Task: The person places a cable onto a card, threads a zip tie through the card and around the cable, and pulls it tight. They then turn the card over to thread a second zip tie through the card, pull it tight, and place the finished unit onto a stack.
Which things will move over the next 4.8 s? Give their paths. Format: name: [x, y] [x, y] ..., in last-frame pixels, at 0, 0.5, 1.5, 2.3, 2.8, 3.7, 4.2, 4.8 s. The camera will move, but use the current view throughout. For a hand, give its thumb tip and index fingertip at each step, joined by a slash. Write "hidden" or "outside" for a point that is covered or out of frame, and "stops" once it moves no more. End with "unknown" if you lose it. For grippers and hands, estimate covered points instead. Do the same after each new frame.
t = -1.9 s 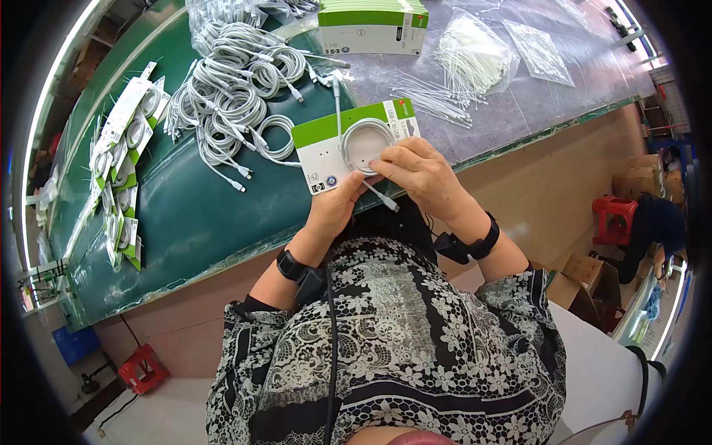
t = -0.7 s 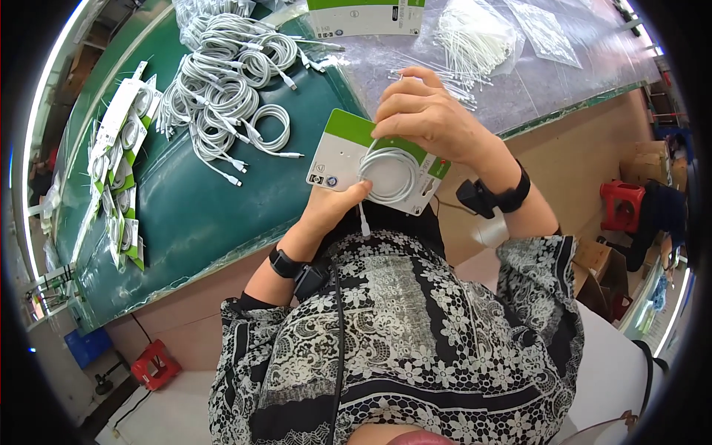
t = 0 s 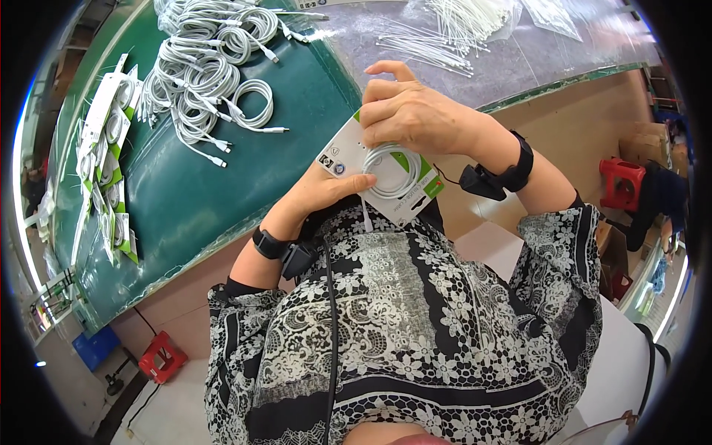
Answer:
green and white packaging card: [380, 166] [377, 154] [348, 118] [335, 120] [341, 118] stops
coiled white USB cable: [392, 170] [388, 175] [359, 114] [351, 120] [355, 116] [343, 112] [339, 115] [338, 117]
left hand: [375, 181]/[374, 142] [368, 169]/[365, 130] [348, 132]/[342, 109] [335, 129]/[332, 107] [340, 128]/[337, 107] [338, 134]/[334, 112] [337, 132]/[329, 111] [333, 128]/[329, 108]
right hand: [384, 140]/[380, 142] [378, 147]/[374, 153] [368, 157]/[350, 121] [364, 146]/[341, 97] [413, 119]/[409, 66] [368, 138]/[358, 131] [350, 146]/[346, 105] [354, 149]/[341, 99]

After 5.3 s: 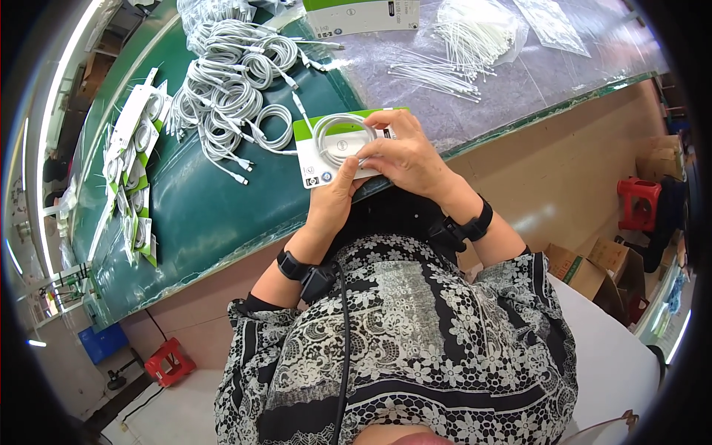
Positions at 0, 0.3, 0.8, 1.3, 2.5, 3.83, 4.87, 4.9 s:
green and white packaging card: [354, 147] [347, 148] [359, 127] [351, 77] [390, 106] [371, 112] [353, 74] [353, 73]
coiled white USB cable: [344, 141] [336, 142] [336, 123] [327, 86] [369, 104] [376, 114] [360, 80] [358, 79]
white zip tie: hidden hidden [426, 85] [362, 129] [401, 155] [377, 141] stops
left hand: [349, 155]/[351, 136] [338, 155]/[342, 139] [335, 136]/[340, 119] [314, 105]/[330, 94] [367, 122]/[382, 115] [367, 139]/[365, 129] [357, 114]/[362, 101] [348, 105]/[358, 95]
right hand: [370, 164]/[366, 152] [371, 163]/[368, 154] [439, 96]/[441, 92] [389, 136]/[389, 129] [397, 138]/[396, 117] [389, 157]/[377, 145] [387, 144]/[390, 127] [383, 144]/[383, 132]

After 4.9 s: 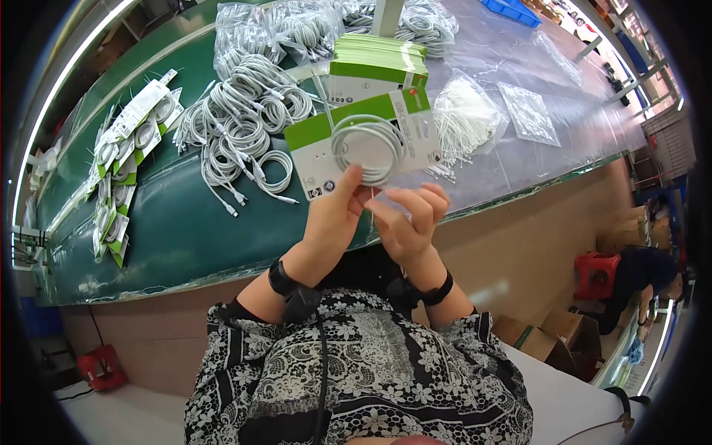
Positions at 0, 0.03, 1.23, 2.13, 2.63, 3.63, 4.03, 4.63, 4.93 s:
green and white packaging card: [363, 142] [363, 142] [435, 224] [442, 258] [440, 265] [439, 267] [439, 267] [437, 271] [432, 267]
coiled white USB cable: [367, 149] [365, 147] [455, 246] hidden hidden hidden hidden hidden hidden
left hand: [358, 177]/[364, 167] [352, 168]/[361, 161] [414, 227]/[424, 210] [413, 253]/[429, 249] [414, 257]/[428, 256] [412, 259]/[433, 254] [414, 259]/[428, 259] [411, 261]/[425, 256] [407, 262]/[421, 258]
right hand: [378, 207]/[385, 194] [375, 207]/[379, 197] [409, 195]/[392, 183] [429, 230]/[400, 218] [414, 238]/[395, 226] [403, 240]/[394, 230] [392, 250]/[383, 231] [425, 232]/[397, 226] [428, 231]/[395, 219]

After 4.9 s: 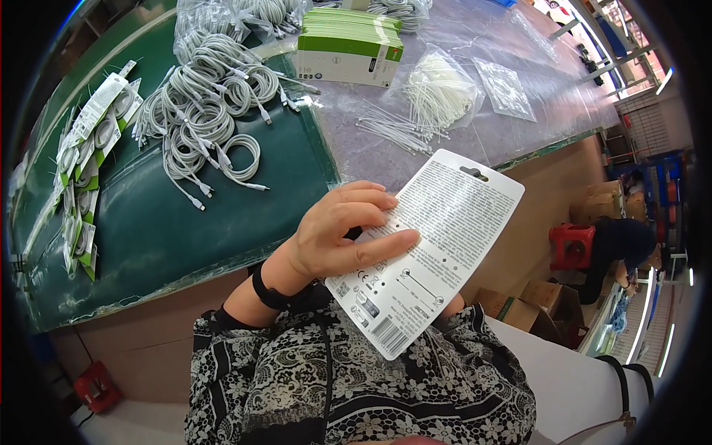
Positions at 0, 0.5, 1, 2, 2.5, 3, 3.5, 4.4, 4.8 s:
green and white packaging card: [424, 250] [427, 253] [432, 255] [432, 255] [360, 161] [352, 150] [345, 152] stops
coiled white USB cable: hidden hidden hidden hidden [382, 199] [356, 150] [345, 155] stops
left hand: [395, 246]/[414, 242] [397, 252]/[418, 247] [401, 251]/[422, 252] [401, 252]/[421, 250] [369, 198]/[366, 175] [346, 170]/[343, 154] [339, 172]/[336, 155] stops
right hand: [412, 211]/[375, 200] [418, 207]/[373, 195] [414, 199]/[372, 201] [431, 214]/[392, 220] [375, 221]/[370, 211] [372, 173]/[371, 170] [369, 171]/[370, 165] [366, 188]/[366, 183] [369, 185]/[372, 180]

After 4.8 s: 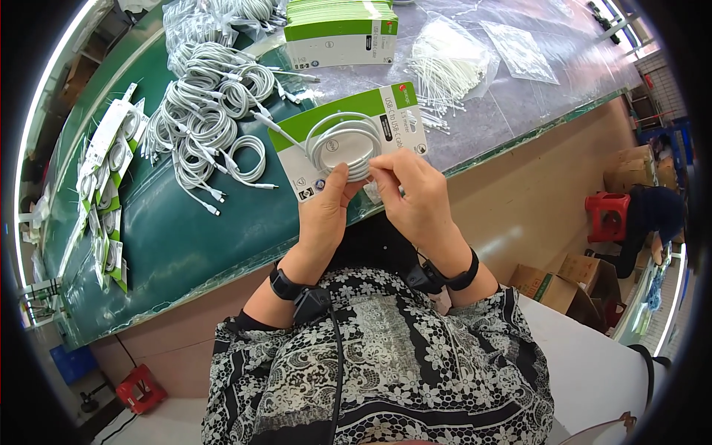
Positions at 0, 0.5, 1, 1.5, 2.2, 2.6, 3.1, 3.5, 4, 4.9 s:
green and white packaging card: [348, 141] [344, 146] [346, 147] [347, 147] [367, 160] [363, 160] [364, 162] [355, 158] [333, 144] [333, 148]
coiled white USB cable: [344, 146] [351, 152] [354, 153] [342, 152] [350, 166] [346, 165] [350, 163] [335, 155] stops
white zip tie: [367, 167] [366, 172] [364, 172] [359, 177] [362, 192] [357, 191] [357, 189] hidden hidden hidden
left hand: [341, 167]/[338, 146] [344, 173]/[333, 153] [346, 174]/[335, 156] [337, 168]/[337, 152] [343, 183]/[349, 164] [338, 182]/[341, 161] [351, 196]/[348, 165] [334, 189]/[324, 160] [325, 197]/[333, 172] [323, 191]/[332, 169]
right hand: [376, 174]/[377, 168] [379, 174]/[377, 164] [376, 175]/[375, 167] [431, 146]/[430, 138] [367, 183]/[370, 155] [374, 165]/[376, 145] [365, 183]/[362, 158] [395, 173]/[400, 151] [360, 192]/[356, 179] [359, 189]/[363, 186]

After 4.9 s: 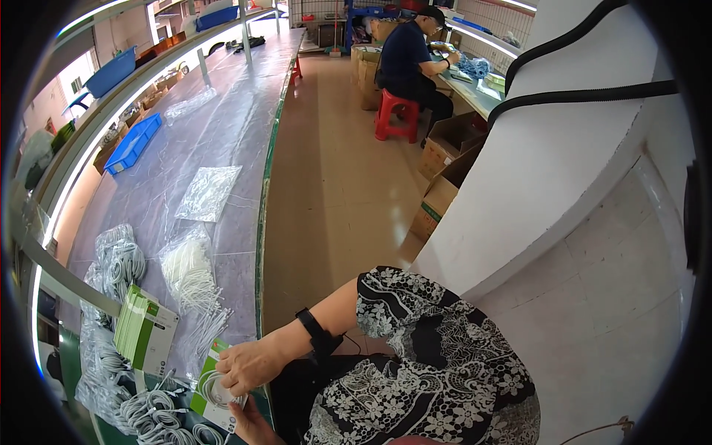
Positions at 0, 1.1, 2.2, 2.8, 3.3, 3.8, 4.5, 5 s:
green and white packaging card: [218, 386] [229, 386] [228, 395] [232, 387] [239, 381] [232, 389] [233, 387] [231, 382]
coiled white USB cable: [221, 388] [223, 394] [233, 399] [234, 388] [244, 383] [233, 388] stops
left hand: [245, 406]/[232, 393] [239, 408]/[220, 399] [209, 443]/[213, 412] [223, 401]/[232, 387] [241, 399]/[248, 387] [231, 402]/[234, 387] [234, 403]/[237, 388] [236, 405]/[234, 388]
right hand: [247, 387]/[244, 384] [252, 387]/[238, 385] [217, 352]/[223, 367] [243, 403]/[202, 382] [257, 398]/[221, 393] [260, 387]/[232, 382] [257, 388]/[246, 386] [252, 387]/[242, 391]

